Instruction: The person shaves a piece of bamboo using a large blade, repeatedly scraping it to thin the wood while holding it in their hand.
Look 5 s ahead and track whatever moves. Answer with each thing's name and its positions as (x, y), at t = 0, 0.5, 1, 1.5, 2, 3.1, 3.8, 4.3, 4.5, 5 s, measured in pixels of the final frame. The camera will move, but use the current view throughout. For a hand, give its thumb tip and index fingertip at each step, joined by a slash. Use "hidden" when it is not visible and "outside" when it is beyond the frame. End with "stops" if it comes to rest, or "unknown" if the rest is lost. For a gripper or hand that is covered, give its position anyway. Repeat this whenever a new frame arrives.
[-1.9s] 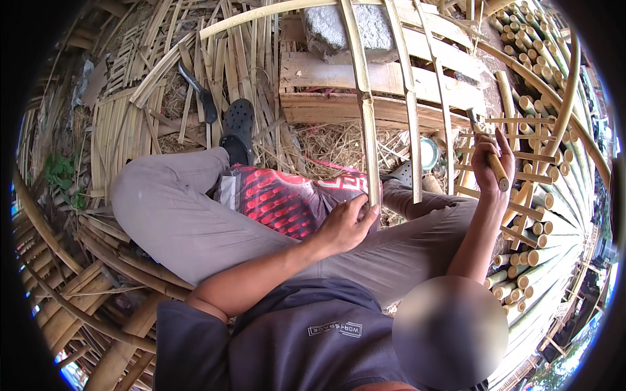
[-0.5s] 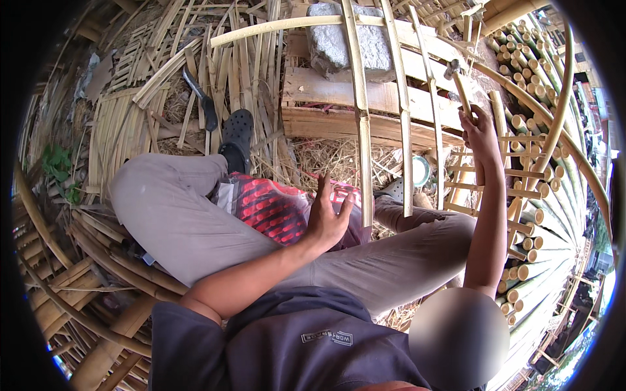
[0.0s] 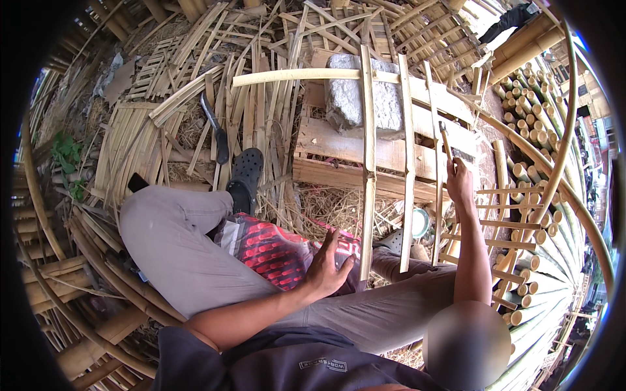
wooden-handled hammer: (448, 149) (439, 161) (433, 171) stops
left hand: (352, 259)/(334, 228) (351, 264)/(340, 233) (351, 253)/(336, 227) (310, 180)/(300, 170) (272, 193)/(261, 188) (273, 179)/(270, 178) (283, 179)/(276, 167) (284, 182)/(278, 173) (282, 180)/(277, 174) (284, 175)/(274, 169)
right hand: (449, 161)/(451, 163) (444, 172)/(444, 165) (438, 171)/(443, 167) (441, 172)/(447, 168) (461, 181)/(462, 179) (462, 183)/(464, 179) (466, 188)/(465, 183) (452, 204)/(452, 199) stops

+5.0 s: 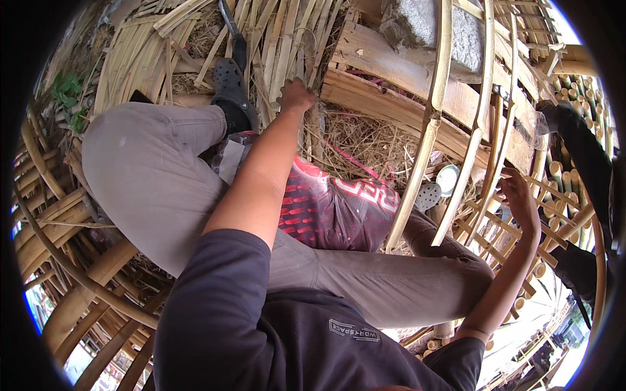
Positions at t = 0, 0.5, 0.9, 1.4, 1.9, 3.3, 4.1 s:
flat bamboo strip: hidden (282, 34) (282, 34) (286, 15) (270, 5) hidden (417, 228)
left hand: (309, 91)/(299, 83) (290, 81)/(275, 68) (288, 80)/(277, 73) (292, 78)/(284, 70) (284, 45)/(273, 40) (153, 17)/(163, 6) (338, 262)/(350, 216)
right hand: (502, 180)/(502, 171) (512, 176)/(518, 161) (511, 170)/(512, 160) (509, 172)/(508, 163) (507, 173)/(508, 164) (516, 172)/(519, 158) (497, 203)/(499, 167)

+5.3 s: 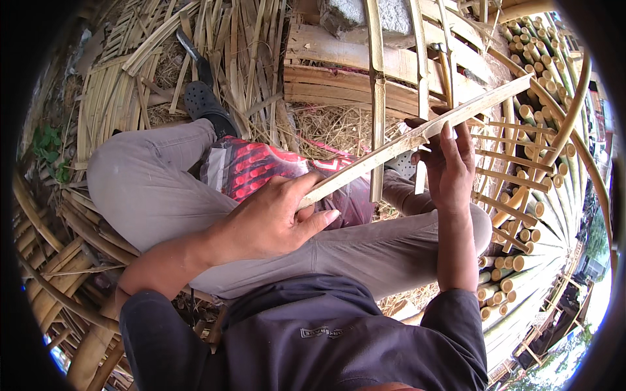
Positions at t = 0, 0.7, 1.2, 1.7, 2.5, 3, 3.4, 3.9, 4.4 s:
wooden-handled hammer: (446, 78) (446, 78) (446, 78) (446, 78) (446, 78) (465, 93) (497, 81) (547, 200) (492, 164)
flat bamboo strip: (411, 140) (449, 113) outside hidden hidden hidden hidden (99, 94) hidden
left hand: (329, 218)/(323, 194) (336, 165)/(316, 88) unknown
right hand: (444, 126)/(436, 109) (401, 114)/(410, 85) (245, 160)/(268, 94) (477, 109)/(482, 106) (451, 107)/(454, 105) (459, 112)/(459, 111) (481, 103)/(478, 110) (512, 183)/(502, 160) (453, 173)/(443, 155)

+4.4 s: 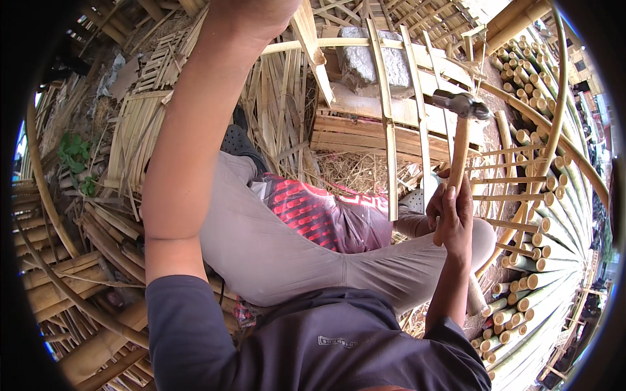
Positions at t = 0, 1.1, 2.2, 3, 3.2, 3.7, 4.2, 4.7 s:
wooden-handled hammer: (459, 156) (303, 20) (352, 62) (371, 76) (407, 47) (406, 53) (412, 74) (400, 74)
flat bamboo strip: (301, 15) outside (347, 3) outside outside outside outside outside
right hand: (448, 184)/(439, 174) (411, 119)/(421, 122) (418, 130)/(425, 135) (406, 125)/(416, 124) (422, 107)/(428, 109) (408, 104)/(418, 109) (410, 117)/(418, 123) (411, 116)/(418, 125)

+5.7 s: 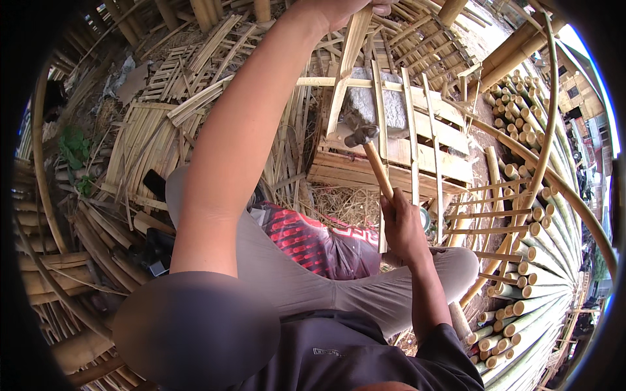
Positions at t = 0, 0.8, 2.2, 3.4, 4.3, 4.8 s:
wooden-handled hammer: (379, 170) (463, 165) (432, 160) stops
flat bamboo strip: (358, 27) (304, 8) (228, 106) (326, 96) (145, 106) (121, 118)
left hand: outside outside (177, 25)/(245, 25) (319, 115)/(319, 101) (129, 93)/(143, 70) (111, 116)/(129, 88)
right hand: (385, 197)/(391, 204) (463, 182)/(464, 189) (366, 195)/(377, 162) (321, 137)/(326, 119) (249, 154)/(257, 153) (237, 154)/(251, 153)

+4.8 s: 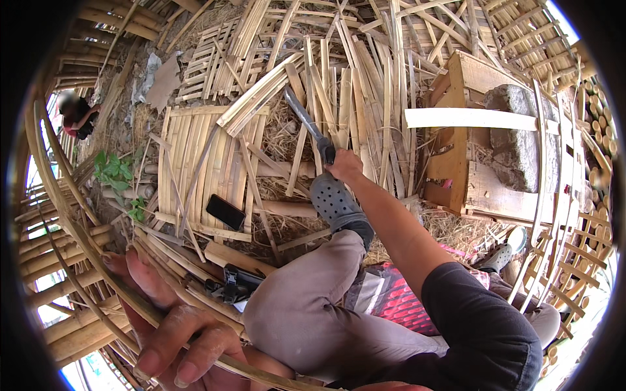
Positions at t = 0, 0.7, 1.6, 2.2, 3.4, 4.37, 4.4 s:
flat bamboo strip: (147, 311) (145, 265) (247, 287) (544, 227) (569, 239) (555, 242) (556, 243)
black-handled machete: (308, 122) (307, 123) (323, 256) hidden (606, 241) (589, 255) (590, 255)
left hand: (126, 300)/(116, 244) (159, 305)/(160, 245) (238, 339)/(290, 208) (510, 301)/(513, 234) (540, 290)/(521, 289) (530, 287)/(511, 281) (531, 288)/(511, 282)
right hand: (322, 166)/(339, 161) (323, 142)/(330, 146) (406, 248)/(423, 204) unknown

